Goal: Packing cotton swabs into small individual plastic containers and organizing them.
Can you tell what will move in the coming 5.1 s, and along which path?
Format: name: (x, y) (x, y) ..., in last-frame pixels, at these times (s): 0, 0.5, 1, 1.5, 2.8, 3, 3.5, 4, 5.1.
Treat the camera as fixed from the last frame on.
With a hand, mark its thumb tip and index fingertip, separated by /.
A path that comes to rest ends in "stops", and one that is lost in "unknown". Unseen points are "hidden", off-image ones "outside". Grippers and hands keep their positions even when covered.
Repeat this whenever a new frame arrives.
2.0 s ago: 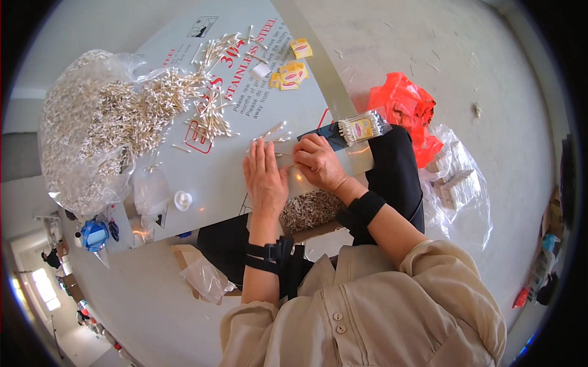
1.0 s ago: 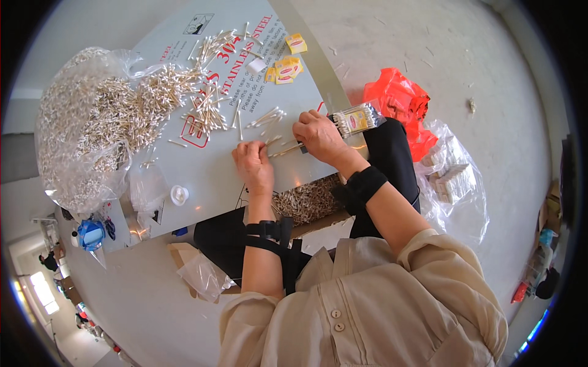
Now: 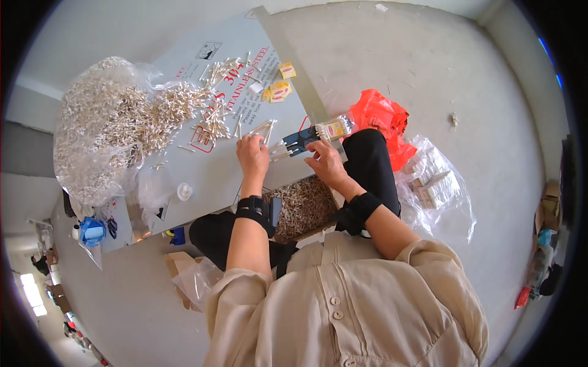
left hand: (264, 146)/(261, 139) (261, 158)/(244, 145) (255, 158)/(248, 150) (270, 163)/(267, 152) (263, 149)/(252, 141) (267, 141)/(257, 134) (261, 138)/(257, 134) (285, 149)/(271, 131) (264, 138)/(261, 125)
right hand: (307, 160)/(308, 149) (305, 151)/(304, 140) (299, 138)/(296, 131) (299, 156)/(295, 138) (295, 134)/(293, 124) (291, 138)/(290, 129) (292, 138)/(291, 131) (299, 132)/(294, 126) (306, 125)/(298, 119)

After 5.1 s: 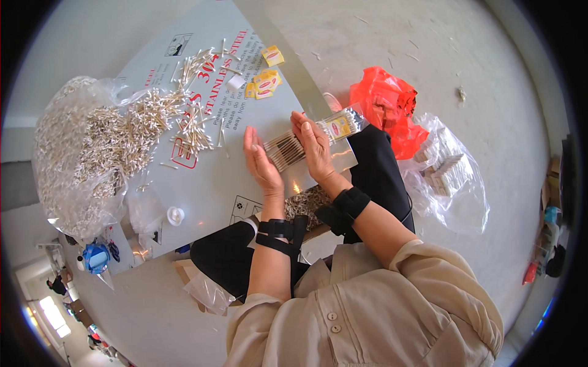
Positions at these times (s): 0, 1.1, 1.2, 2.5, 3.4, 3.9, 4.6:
left hand: (255, 144)/(250, 126) (280, 145)/(271, 130) (279, 145)/(270, 130) (300, 164)/(278, 138) (308, 168)/(283, 139) (286, 171)/(274, 162) (292, 169)/(290, 168)
right hand: (305, 122)/(294, 113) (308, 123)/(298, 114) (309, 124)/(298, 115) (315, 165)/(316, 164) (315, 155)/(312, 153) (319, 157)/(318, 155) (322, 157)/(321, 154)

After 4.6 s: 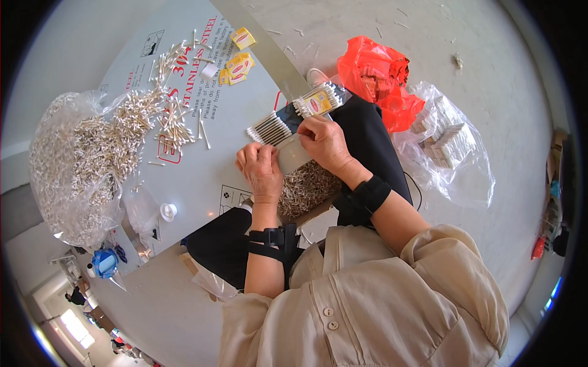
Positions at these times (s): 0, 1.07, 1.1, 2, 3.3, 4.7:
single cotton swab: hidden (293, 147) (293, 147) (284, 156) hidden hidden
left hand: (276, 152)/(274, 151) (270, 164)/(274, 169) (268, 163)/(273, 169) (281, 162)/(281, 162) (253, 154)/(249, 154) (241, 132)/(231, 117)
right hand: (305, 136)/(304, 133) (292, 138)/(291, 149) (292, 138)/(289, 149) (284, 151)/(279, 159) (310, 123)/(304, 123) (289, 105)/(279, 93)

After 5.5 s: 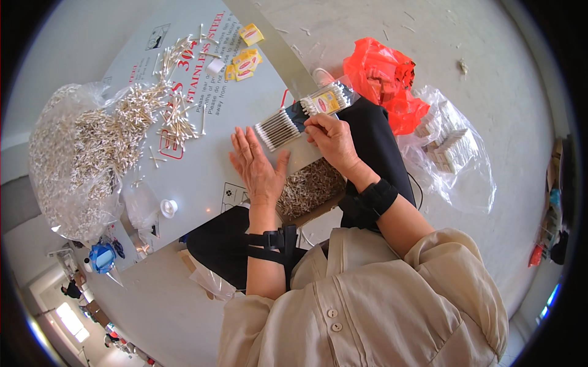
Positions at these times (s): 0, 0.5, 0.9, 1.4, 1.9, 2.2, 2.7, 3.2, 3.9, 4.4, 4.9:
row of wooden cotton swabs: (277, 129) (284, 126) (284, 126) (285, 126) (286, 126) (287, 127) (287, 127) (287, 127) (286, 128) (287, 125) (295, 120)
clear swab packet with yellow label: (326, 102) (326, 102) (326, 102) (327, 103) (327, 101) (328, 102) (328, 101) (336, 96) (337, 94) (340, 94) (321, 105)
left hand: (291, 150)/(246, 127) (305, 153)/(269, 121) unknown
right hand: (309, 129)/(307, 126) (306, 132)/(304, 130) (306, 135)/(302, 132) (306, 132)/(299, 125) (306, 131)/(297, 122) (306, 129)/(296, 121) (303, 127)/(295, 116) (296, 110)/(291, 105) (301, 136)/(291, 119) (303, 127)/(290, 103) (319, 117)/(311, 88)

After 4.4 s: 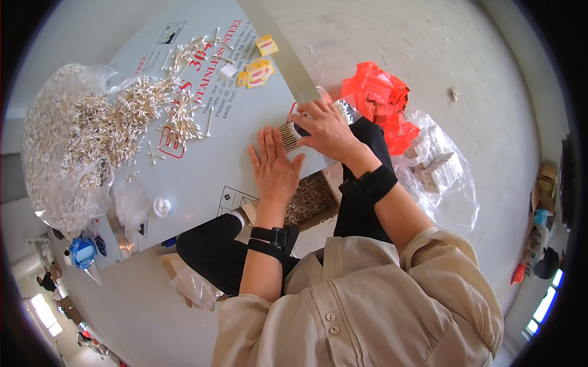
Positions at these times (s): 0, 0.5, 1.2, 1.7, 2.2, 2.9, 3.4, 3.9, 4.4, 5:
row of wooden cotton swabs: (288, 137) (297, 132) (301, 131) (302, 129) (303, 130) (300, 130) (293, 129) (286, 137) (291, 137) (291, 135)
clear swab packet with yellow label: (343, 112) (324, 120) (325, 121) (325, 121) (324, 122) (332, 118) (336, 115) stops
left hand: (300, 155)/(274, 129) (310, 150)/(283, 123) (316, 147)/(288, 121) (310, 145)/(287, 120) (303, 148)/(293, 120) (306, 150)/(305, 137) (306, 153)/(302, 139) (267, 133)/(248, 118) (313, 170)/(304, 164) (301, 169)/(300, 168)
right hand: (304, 140)/(295, 116) (319, 132)/(315, 103) (314, 143)/(315, 103) (315, 144)/(314, 104) (317, 142)/(314, 104) (327, 140)/(327, 119) (321, 142)/(317, 129) (303, 133)/(297, 115) (311, 130)/(300, 116) (311, 129)/(299, 119)

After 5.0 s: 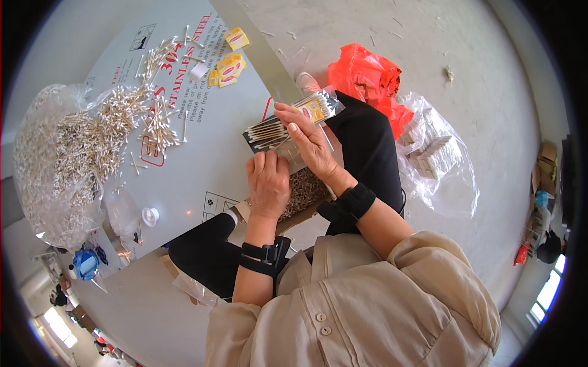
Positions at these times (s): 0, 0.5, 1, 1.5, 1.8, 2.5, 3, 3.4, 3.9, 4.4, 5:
left hand: (283, 167)/(282, 167) (275, 163)/(274, 159) (277, 159)/(273, 150) (268, 148)/(269, 149) (268, 143)/(267, 137) (282, 148)/(263, 120) (279, 142)/(249, 120) (229, 138)/(222, 119) (250, 144)/(239, 128) (248, 139)/(248, 136) (283, 158)/(249, 131)
right hand: (289, 126)/(275, 115) (281, 113)/(267, 106) (301, 147)/(300, 139) (297, 153)/(295, 151) (293, 150)/(291, 150) (288, 143)/(287, 139) (286, 132)/(279, 113) (277, 124)/(269, 105) (279, 117)/(270, 106) stops

